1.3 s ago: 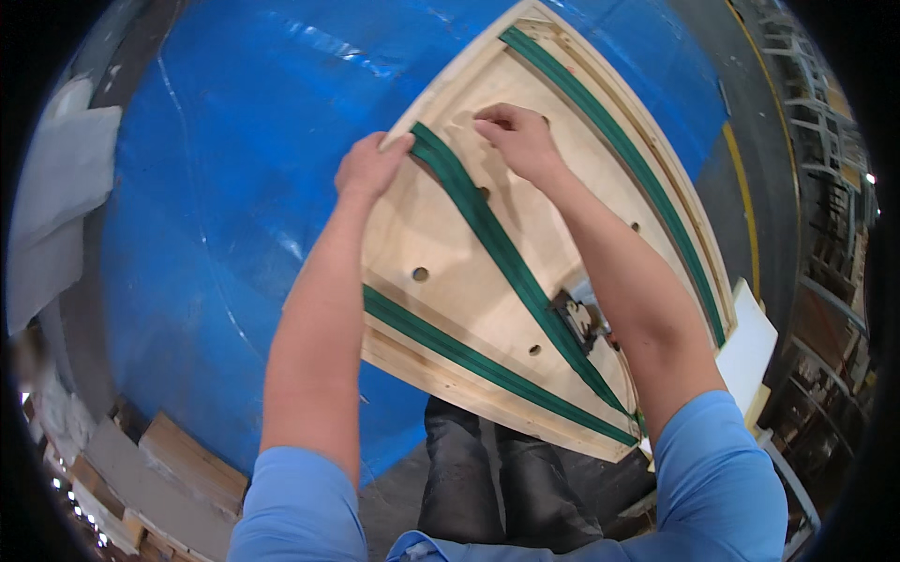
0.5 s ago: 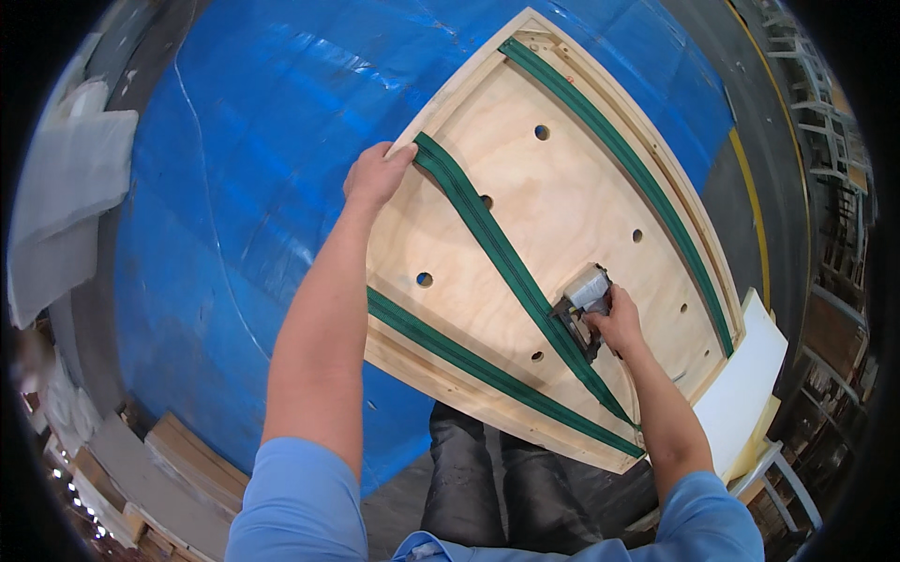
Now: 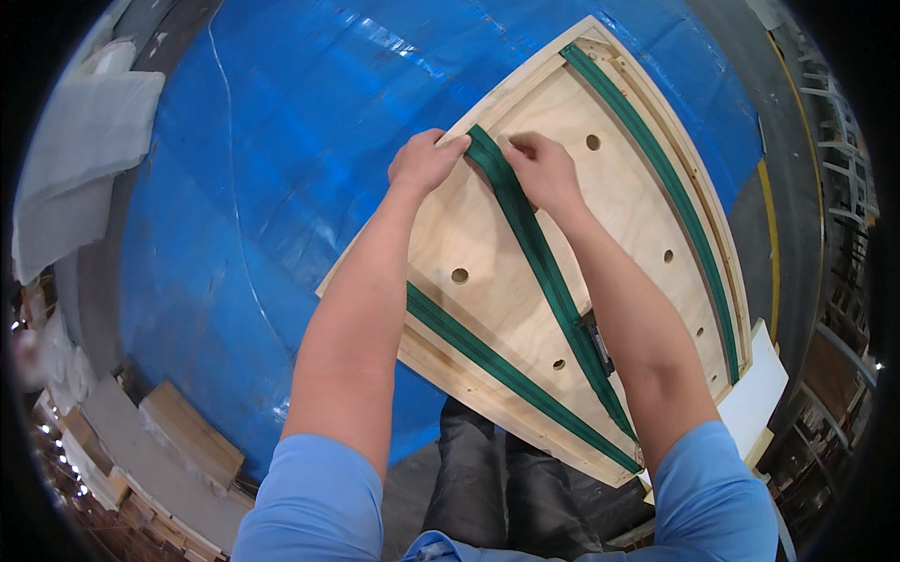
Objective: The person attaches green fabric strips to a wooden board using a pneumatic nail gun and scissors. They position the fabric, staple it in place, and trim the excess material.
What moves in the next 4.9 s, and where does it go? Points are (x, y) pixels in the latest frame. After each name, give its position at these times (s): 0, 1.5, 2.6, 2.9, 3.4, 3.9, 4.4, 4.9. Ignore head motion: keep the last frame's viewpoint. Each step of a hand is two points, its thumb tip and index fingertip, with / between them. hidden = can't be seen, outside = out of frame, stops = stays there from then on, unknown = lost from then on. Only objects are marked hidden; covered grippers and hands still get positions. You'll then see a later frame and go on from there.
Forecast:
green fabric strip: (541, 264) (494, 290) stops
left hand: (469, 138)/(449, 140) (407, 209)/(396, 201) (407, 207)/(393, 201) (408, 209)/(393, 204) (409, 208)/(393, 203) (407, 206)/(391, 200) (447, 268)/(418, 220) (448, 255)/(412, 207)
right hand: (509, 151)/(515, 144) (420, 196)/(434, 193) (416, 193)/(426, 189) stops

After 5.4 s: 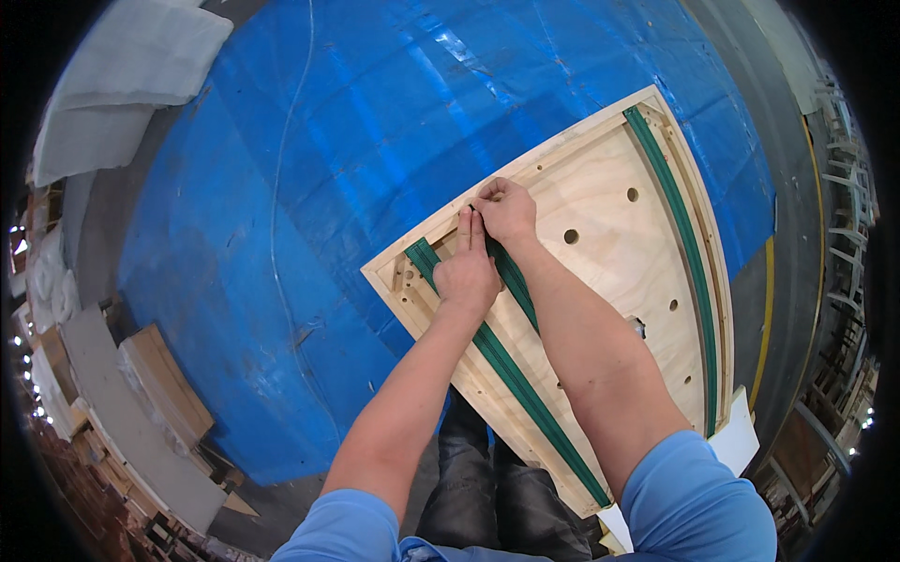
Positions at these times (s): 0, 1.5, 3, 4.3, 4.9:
green fabric strip: (526, 302) (539, 313) (545, 319) stops
right hand: (477, 200)/(482, 198) (522, 175)/(534, 177) (522, 175)/(566, 144) (521, 179)/(573, 134) (521, 178)/(572, 135)

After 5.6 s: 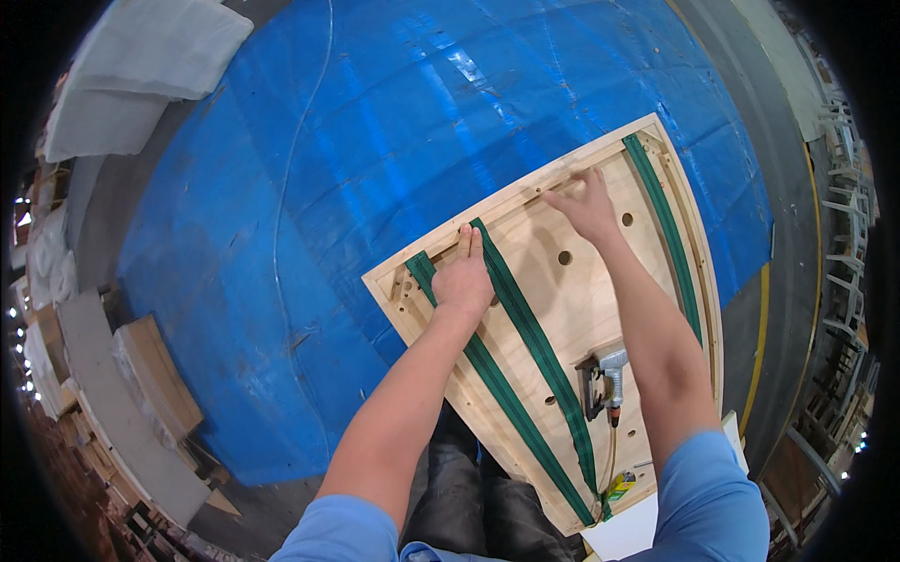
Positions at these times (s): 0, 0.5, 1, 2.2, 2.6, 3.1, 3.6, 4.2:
gray pneumatic staple gun: (605, 377) (605, 374) (602, 382) (406, 255) (402, 254) (392, 259) (382, 265) (384, 264)
left hand: (481, 269)/(473, 228) (470, 267)/(463, 224) (471, 268)/(466, 223) (477, 282)/(473, 229) (474, 279)/(470, 235) (479, 245)/(485, 250) stops
right hand: (550, 199)/(582, 175) (599, 376)/(617, 364) (592, 373)/(605, 341) (488, 252)/(495, 241) (488, 248)/(494, 243) (481, 250)/(487, 254) (475, 256)/(482, 258) (479, 260)/(485, 255)

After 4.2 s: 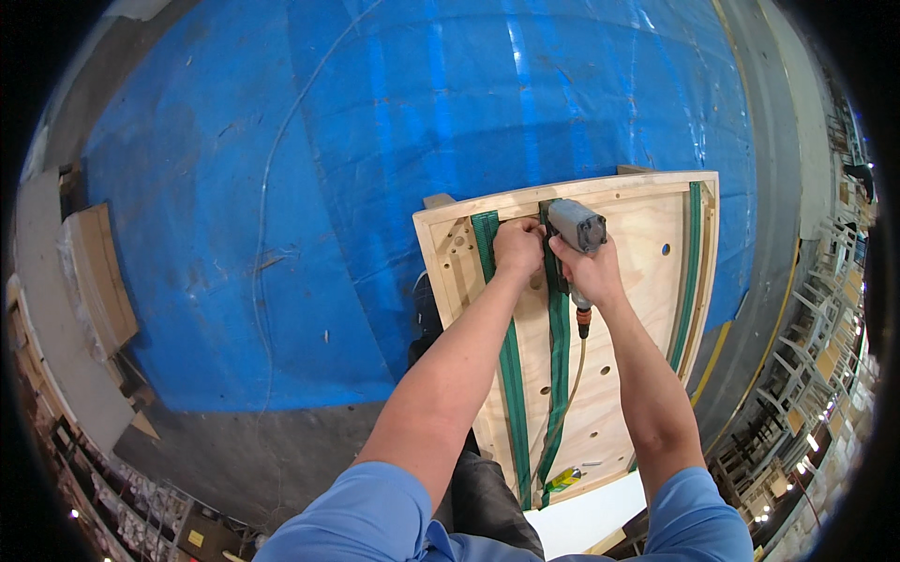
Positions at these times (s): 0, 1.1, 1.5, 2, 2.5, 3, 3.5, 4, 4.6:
green fabric strip: (560, 337) (558, 336) (560, 343) (549, 343) (547, 439) (560, 489) (555, 491) (560, 480) (557, 459)
gray pneumatic staple gun: (575, 235) (585, 233) (632, 304) (584, 484) (466, 555) outside (532, 551) (587, 523) (585, 464)
left hand: (541, 226)/(542, 231) (539, 223)/(540, 225) (559, 236)/(554, 246) (567, 360)/(569, 363) (558, 443)/(556, 440) (561, 503)/(560, 500) (544, 505)/(545, 502) (555, 499)/(557, 496) (551, 483)/(554, 479)
right hand: (551, 241)/(556, 237) (560, 237)/(564, 232) (611, 308)/(614, 297) (578, 492)/(588, 477) outside/(486, 551) outside (525, 556)/(540, 549) (585, 515)/(591, 511) (578, 450)/(582, 445)

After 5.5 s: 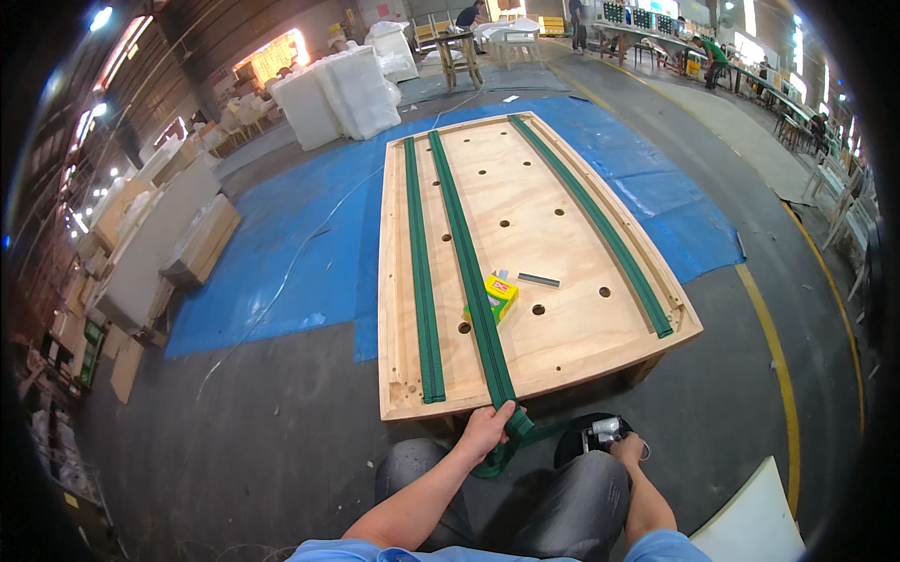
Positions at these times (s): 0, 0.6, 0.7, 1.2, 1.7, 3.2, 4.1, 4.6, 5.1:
green fabric strip: (465, 253) (466, 244) (463, 247) (458, 255) (468, 263) (471, 285) (468, 280) stops
green and yellow staple box: (495, 299) (495, 299) (495, 299) (496, 294) (520, 287) stops
left hand: (512, 401)/(525, 412) (516, 397)/(525, 409) (517, 398)/(526, 410) (508, 403)/(520, 416) (511, 408)/(514, 428) (503, 409)/(498, 382) (501, 409)/(500, 381) stops
right hand: (608, 438)/(622, 436) (529, 343)/(527, 317) (510, 341)/(510, 304) (492, 324)/(504, 289) (529, 364)/(531, 355) (503, 426)/(499, 443) (507, 454)/(506, 471) (508, 461)/(507, 478) (494, 404)/(489, 412)

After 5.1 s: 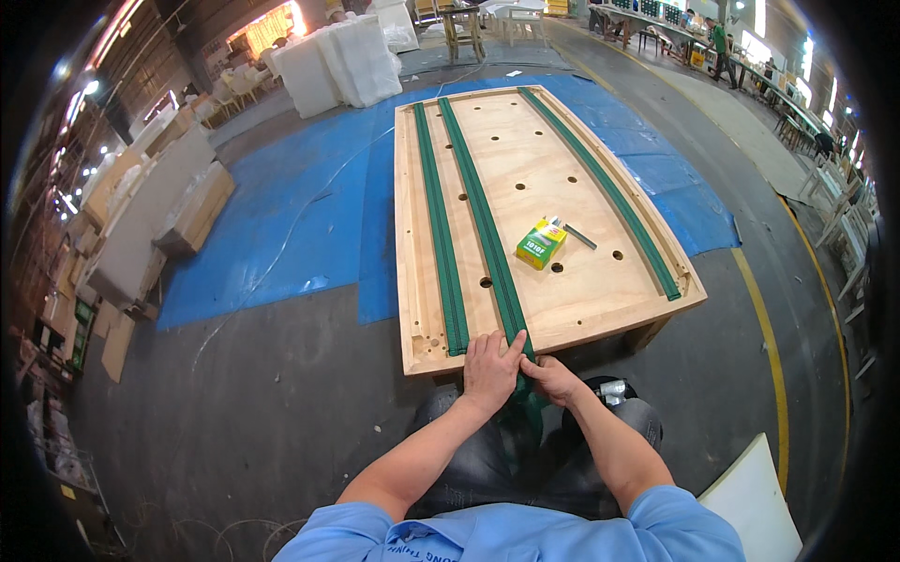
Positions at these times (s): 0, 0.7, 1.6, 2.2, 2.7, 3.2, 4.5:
left hand: (520, 356)/(523, 330) (521, 358)/(520, 331) (521, 362)/(522, 331) (522, 361)/(524, 330) (516, 360)/(522, 330) (502, 363)/(521, 329) (502, 359)/(526, 342)
right hand: (514, 359)/(507, 368) (521, 418)/(527, 440) (513, 419)/(524, 426) (521, 360)/(515, 377) (517, 358)/(511, 385) (516, 377)/(515, 401) (522, 413)/(525, 436)

